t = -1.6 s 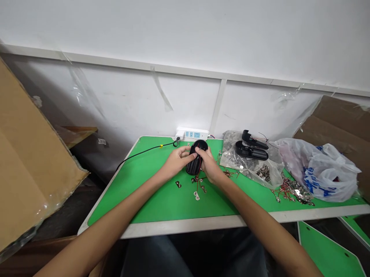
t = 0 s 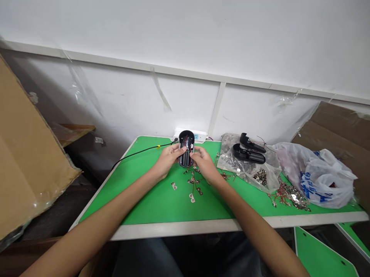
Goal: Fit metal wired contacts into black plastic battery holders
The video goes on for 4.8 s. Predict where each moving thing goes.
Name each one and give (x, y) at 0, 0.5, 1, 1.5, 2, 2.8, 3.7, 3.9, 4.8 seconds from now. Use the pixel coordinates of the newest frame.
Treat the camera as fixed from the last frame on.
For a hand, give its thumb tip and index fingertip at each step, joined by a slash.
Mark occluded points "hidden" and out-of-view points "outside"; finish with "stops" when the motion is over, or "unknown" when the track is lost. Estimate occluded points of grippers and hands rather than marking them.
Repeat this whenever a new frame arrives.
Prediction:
black plastic battery holder with wires: (186, 148) (185, 149) (186, 151) (176, 142) (180, 142) (191, 150) stops
left hand: (189, 148)/(190, 147) (188, 149)/(190, 146) (187, 150)/(189, 150) (178, 143)/(179, 143) (182, 143)/(180, 138) (183, 154)/(189, 142) (185, 155)/(180, 140) (183, 153)/(180, 143) (180, 150)/(180, 150)
right hand: (189, 153)/(191, 149) (188, 154)/(191, 150) (190, 153)/(191, 151) (196, 154)/(196, 155) (196, 168)/(199, 169) unknown

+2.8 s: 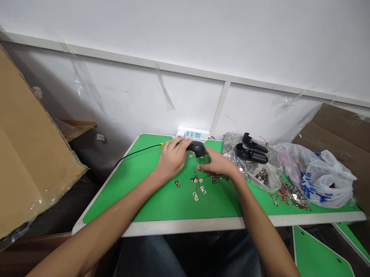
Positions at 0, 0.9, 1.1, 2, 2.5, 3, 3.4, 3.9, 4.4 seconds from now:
black plastic battery holder with wires: (195, 148) (198, 147) (200, 147) (197, 148) (198, 147) (197, 156) (194, 155) (198, 157) (198, 160)
left hand: (187, 152)/(193, 140) (188, 153)/(184, 138) (186, 151)/(183, 141) (183, 148)/(183, 148) (179, 142)/(182, 147) (194, 159)/(194, 145) (193, 159)/(199, 146) (193, 161)/(201, 148) (194, 162)/(202, 151)

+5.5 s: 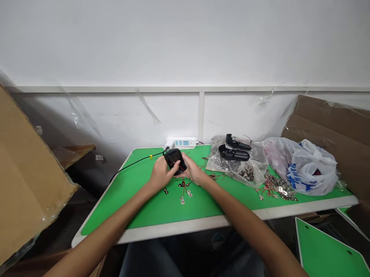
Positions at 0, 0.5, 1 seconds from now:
black plastic battery holder with wires: (175, 161) (195, 162) (184, 156)
left hand: (178, 163)/(176, 159) (195, 167)/(197, 154) (180, 158)/(180, 148)
right hand: (181, 153)/(170, 159) (200, 143)/(186, 149) (200, 142)/(187, 146)

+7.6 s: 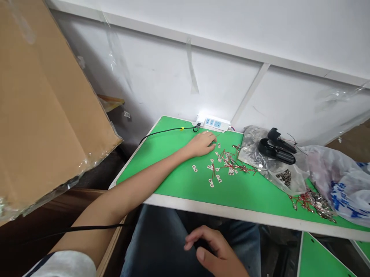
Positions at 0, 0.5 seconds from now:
right hand: (200, 254)/(189, 242) (261, 120)/(263, 116)

